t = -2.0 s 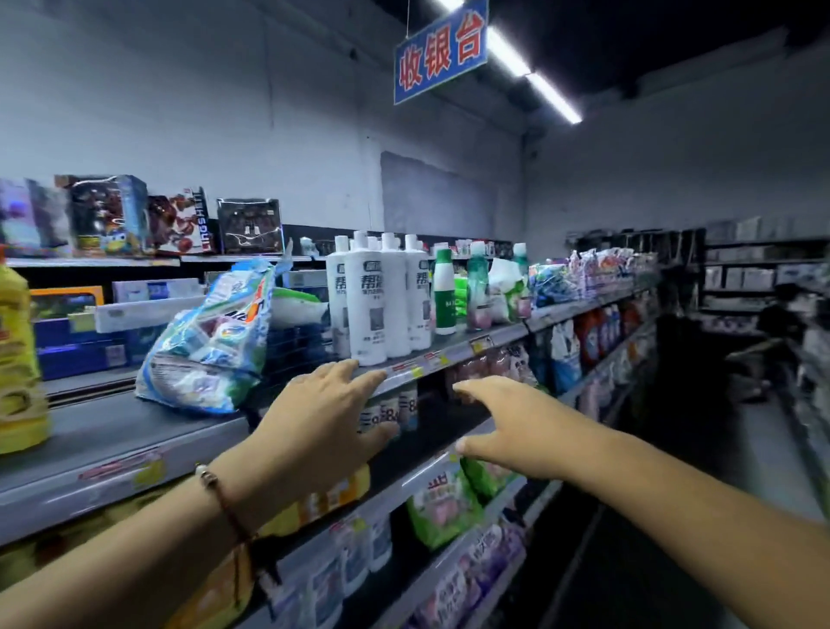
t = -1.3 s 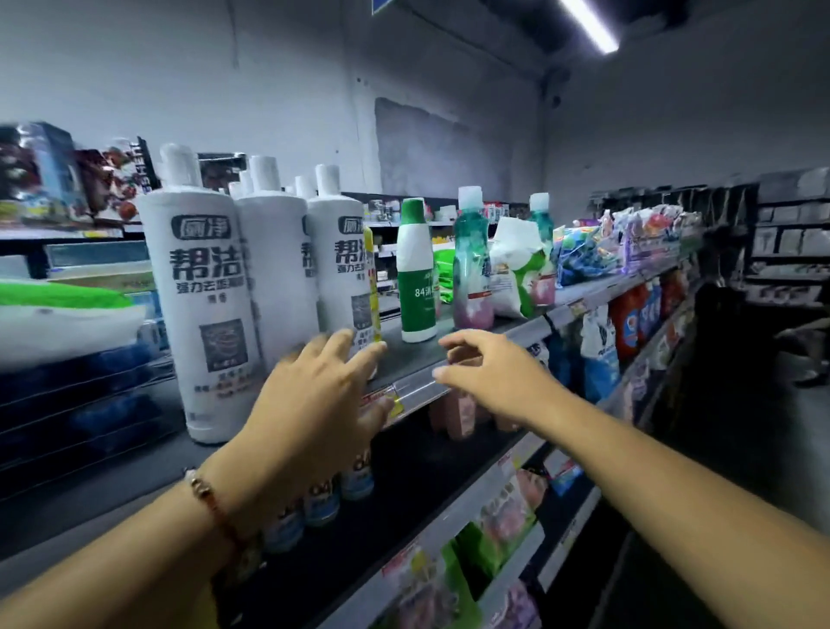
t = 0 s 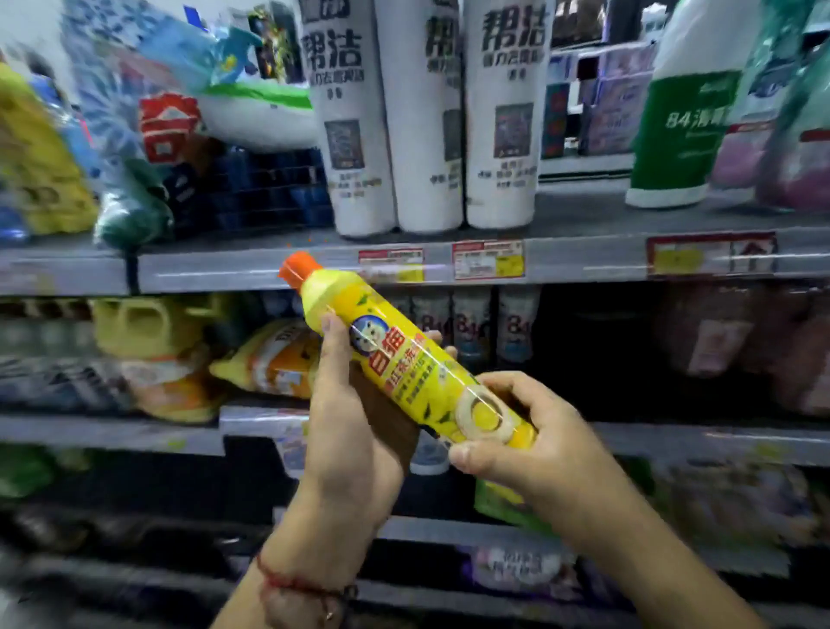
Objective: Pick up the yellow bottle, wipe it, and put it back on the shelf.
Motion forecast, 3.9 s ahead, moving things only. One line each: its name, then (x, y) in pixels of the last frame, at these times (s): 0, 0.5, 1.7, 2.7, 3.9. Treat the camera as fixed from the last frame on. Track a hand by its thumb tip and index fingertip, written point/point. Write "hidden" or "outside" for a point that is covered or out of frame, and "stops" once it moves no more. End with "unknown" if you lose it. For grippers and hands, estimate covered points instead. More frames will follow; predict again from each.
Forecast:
yellow dish soap bottle with orange cap: (412, 374) (166, 484) outside (84, 149) hidden
left hand: (335, 316)/(408, 318) (147, 467)/(169, 416) outside (59, 167)/(9, 79) outside
right hand: (452, 464)/(459, 397) (189, 575)/(202, 529) outside (60, 184)/(106, 134) outside

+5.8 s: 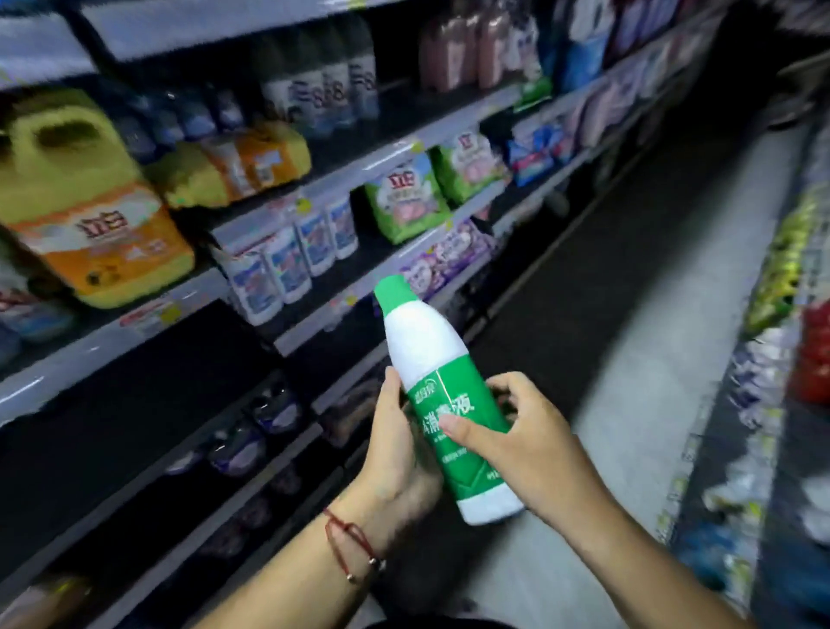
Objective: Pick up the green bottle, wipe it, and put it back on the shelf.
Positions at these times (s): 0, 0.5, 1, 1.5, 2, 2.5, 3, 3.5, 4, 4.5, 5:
white and green disinfectant bottle: (445, 399) (564, 289) (592, 181) (629, 24) outside outside outside outside outside hidden hidden

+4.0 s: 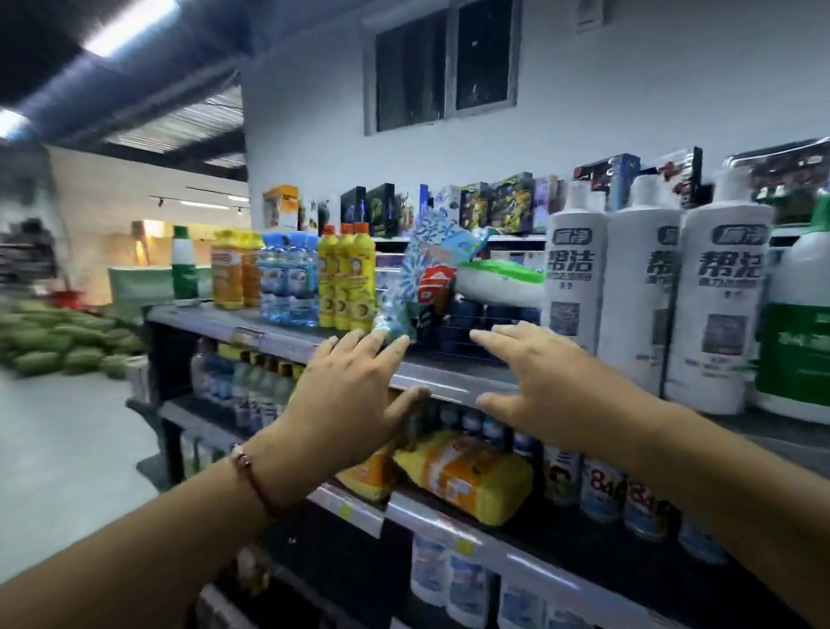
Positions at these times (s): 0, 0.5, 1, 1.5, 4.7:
white and green disinfectant bottle: (184, 266) (184, 266) (184, 266) (166, 264) hidden
left hand: (428, 386)/(402, 334) (131, 349)/(125, 312) (120, 320)/(114, 297) (113, 309)/(111, 293) unknown
right hand: (469, 394)/(463, 317) (166, 356)/(176, 307) (150, 324)/(158, 295) (145, 296)/(162, 286) unknown

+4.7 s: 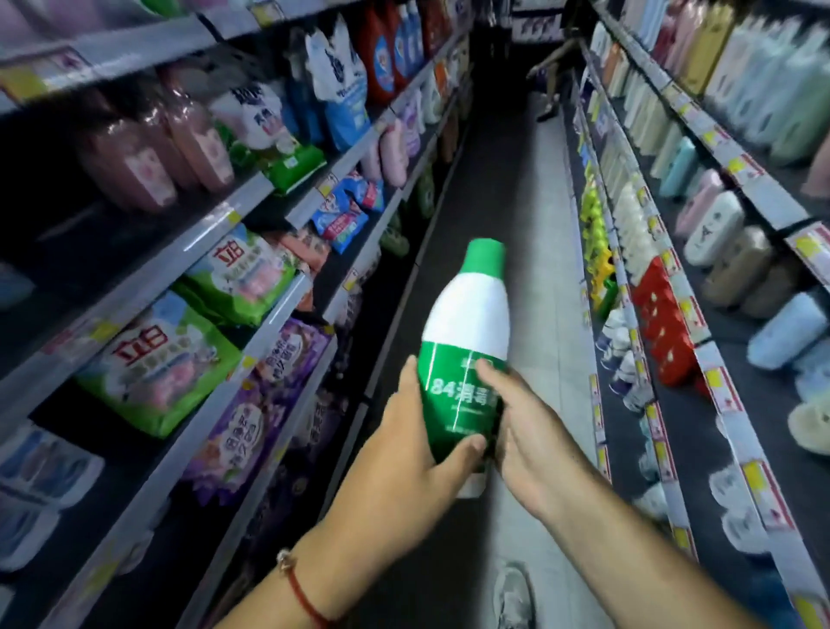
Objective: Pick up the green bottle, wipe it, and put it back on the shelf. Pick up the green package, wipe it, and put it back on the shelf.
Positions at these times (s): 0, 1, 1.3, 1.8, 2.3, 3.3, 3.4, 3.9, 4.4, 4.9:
white and green disinfectant bottle: (464, 363) outside outside outside outside outside outside outside outside hidden
green and white soap powder bag: hidden outside outside outside outside outside outside outside (301, 116) (384, 217)
right hand: (472, 359)/(461, 358) (152, 15)/outside outside outside outside outside outside outside (322, 73)/(296, 90) (384, 187)/(374, 188)

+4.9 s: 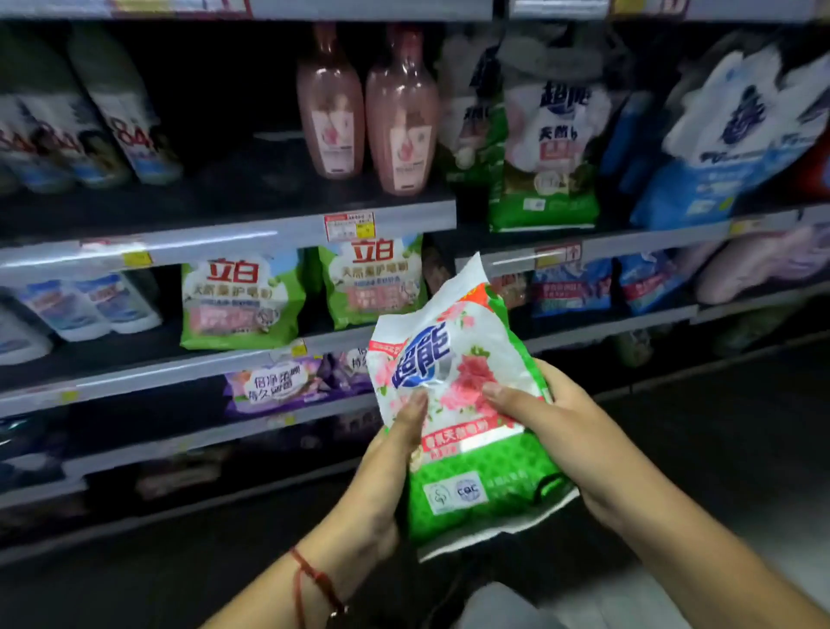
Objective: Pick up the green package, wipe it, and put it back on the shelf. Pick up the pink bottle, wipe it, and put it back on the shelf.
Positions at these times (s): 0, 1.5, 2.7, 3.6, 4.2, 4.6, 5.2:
green and white soap powder bag: (464, 412) (525, 480) outside outside outside stops
pink and teal pump bottle: outside outside outside outside outside outside (614, 121)
left hand: (433, 391)/(450, 398) (570, 547)/(533, 445) outside outside outside outside (556, 124)/(580, 134)
right hand: (487, 390)/(484, 371) (576, 471)/(506, 473) outside outside outside outside (636, 98)/(601, 103)

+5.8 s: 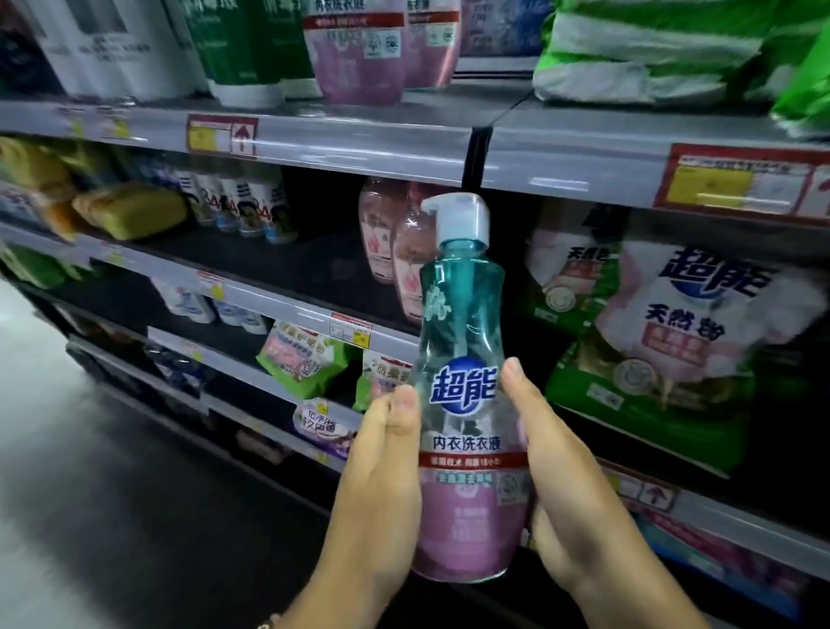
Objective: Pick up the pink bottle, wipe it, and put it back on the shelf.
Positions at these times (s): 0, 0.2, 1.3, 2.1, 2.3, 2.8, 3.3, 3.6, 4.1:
pink and teal pump bottle: (464, 396) (489, 401) (245, 335) outside outside outside outside hidden hidden
left hand: (415, 379)/(451, 381) (477, 407)/(480, 370) (225, 384)/(286, 350) outside (414, 15)/outside (320, 42)/outside (47, 74)/(27, 12) outside outside
right hand: (492, 364)/(446, 374) (535, 368)/(447, 389) (226, 381)/(284, 306) outside outside (423, 43)/outside (94, 65)/outside outside outside

